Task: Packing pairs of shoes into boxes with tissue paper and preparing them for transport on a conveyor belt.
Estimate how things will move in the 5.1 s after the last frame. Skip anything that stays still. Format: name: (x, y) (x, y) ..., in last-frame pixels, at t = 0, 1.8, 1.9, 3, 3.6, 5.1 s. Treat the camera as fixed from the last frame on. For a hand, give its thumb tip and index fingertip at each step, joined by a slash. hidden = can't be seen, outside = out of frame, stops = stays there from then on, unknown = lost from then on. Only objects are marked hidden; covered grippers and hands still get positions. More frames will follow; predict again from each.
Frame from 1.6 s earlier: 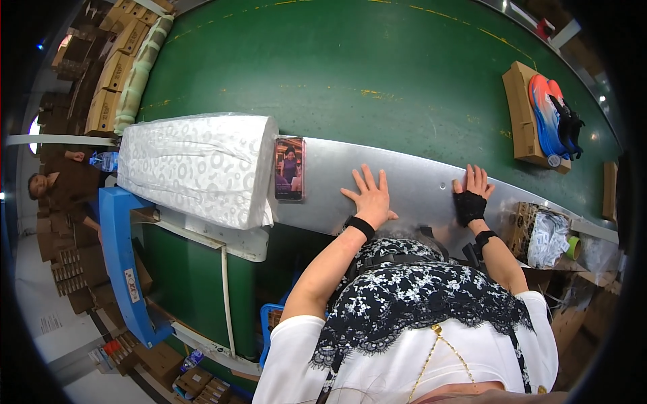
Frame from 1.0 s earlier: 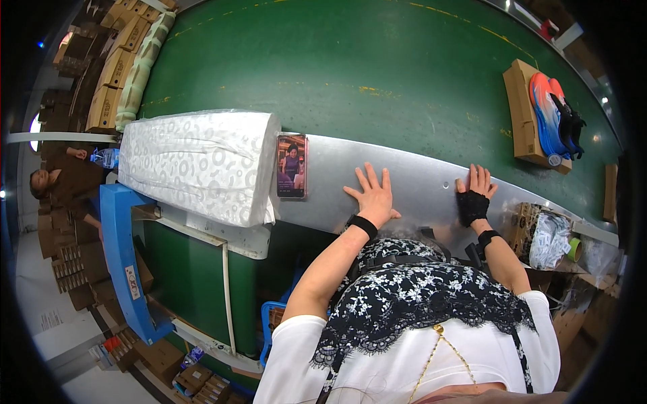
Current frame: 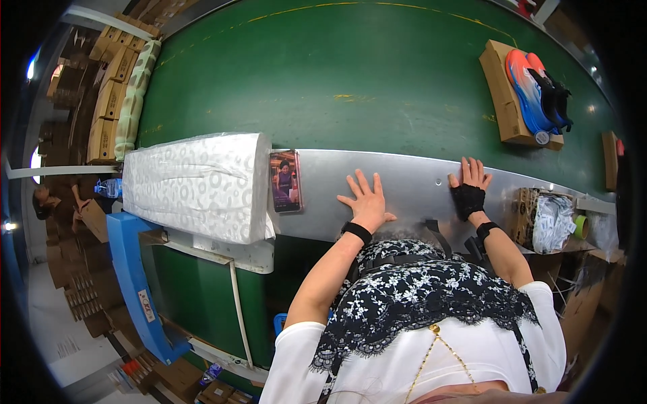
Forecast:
orange and blue sneaker: (527, 92) (527, 92) (527, 92) (527, 92) (527, 92) (424, 169)
orange and blue sneaker: (549, 90) (549, 90) (549, 90) (549, 90) (549, 90) (445, 129)

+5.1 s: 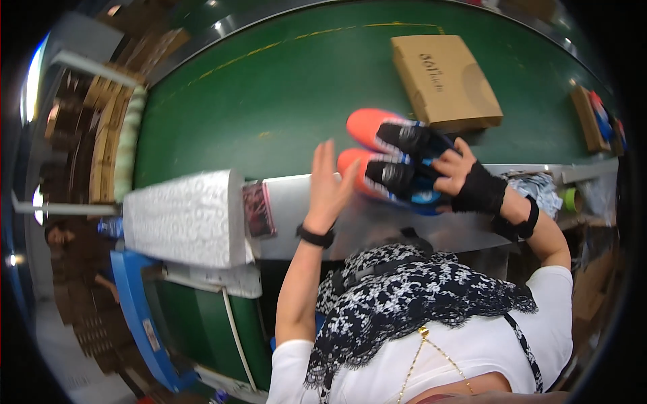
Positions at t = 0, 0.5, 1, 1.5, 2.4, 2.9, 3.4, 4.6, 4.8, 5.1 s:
orange and blue sneaker: (389, 180) (386, 240) stops
orange and blue sneaker: (398, 136) (364, 202) (371, 205) stops
brown cardboard shoebox: (445, 81) (438, 82) (413, 94) (427, 109) (420, 109) stops
white patterned tissue paper sheet: hidden hidden hidden hidden (180, 223) (184, 228) (219, 128) (431, 118) (432, 119) (439, 130)
small white desiccant packet: hidden hidden hidden hidden (487, 116) (359, 97) (359, 97) hidden hidden hidden
left hand: (360, 166)/(334, 143) (397, 180)/(385, 186) (421, 167)/(398, 132) (360, 155)/(350, 148) (213, 219)/(200, 219) (179, 230)/(183, 234) (153, 120)/(172, 117) (296, 150)/(268, 148) (300, 160)/(295, 161) (308, 162)/(307, 161)
right hand: (446, 204)/(447, 187) (442, 131)/(427, 109) (451, 151)/(440, 113) (539, 165)/(545, 161) (503, 134)/(504, 129) (404, 169)/(397, 154) (362, 199)/(336, 138) (556, 131)/(576, 142) (493, 138)/(505, 104) (466, 194)/(473, 180)

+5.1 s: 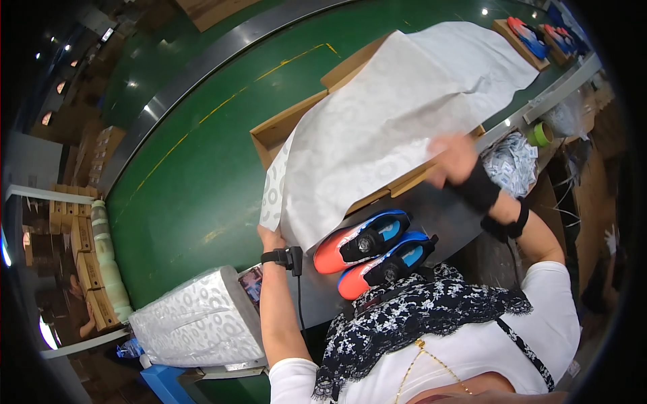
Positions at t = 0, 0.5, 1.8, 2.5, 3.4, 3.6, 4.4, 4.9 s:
orange and blue sneaker: (361, 241) (361, 241) (361, 241) (352, 244) (290, 155) (290, 155) hidden hidden
brown cardboard shoebox: (359, 151) (359, 151) (359, 151) (359, 151) (325, 140) (296, 160) (299, 172) (302, 175)
white patterned tissue paper sheet: (384, 126) (374, 130) (382, 115) (357, 125) (302, 122) (276, 183) hidden hidden
left hand: (275, 210)/(274, 208) (276, 199)/(269, 198) (368, 193)/(353, 186) (337, 247)/(329, 229) (295, 151)/(318, 148) (339, 146)/(341, 138) (297, 215)/(303, 220) (293, 214)/(306, 203)
right hand: (433, 183)/(435, 168) (421, 252)/(430, 244) (465, 115)/(474, 97) (417, 179)/(409, 159) (379, 193)/(381, 178) (373, 200)/(368, 174) (367, 194)/(344, 189) (372, 180)/(343, 175)

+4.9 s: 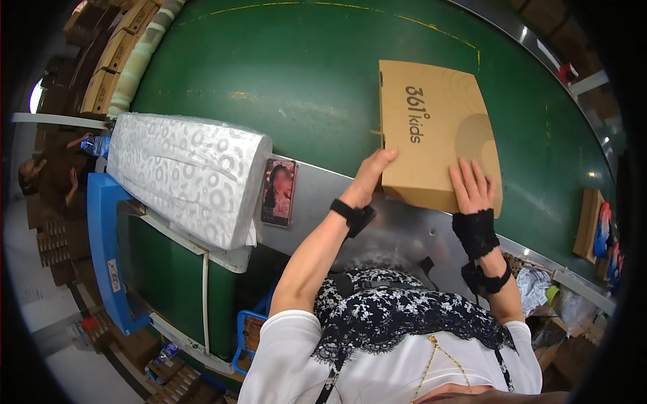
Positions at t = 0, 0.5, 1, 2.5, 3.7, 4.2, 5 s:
brown cardboard shoebox: (437, 136) (194, 191) (167, 307) hidden hidden hidden hidden
left hand: (390, 151)/(396, 153) (181, 272)/(191, 239) (339, 239)/(319, 218) unknown
right hand: (465, 193)/(455, 168) (463, 209)/(478, 188) (468, 213)/(474, 205) (469, 214)/(473, 206) (467, 243)/(480, 236) (464, 259)/(477, 255) (461, 259)/(475, 255)

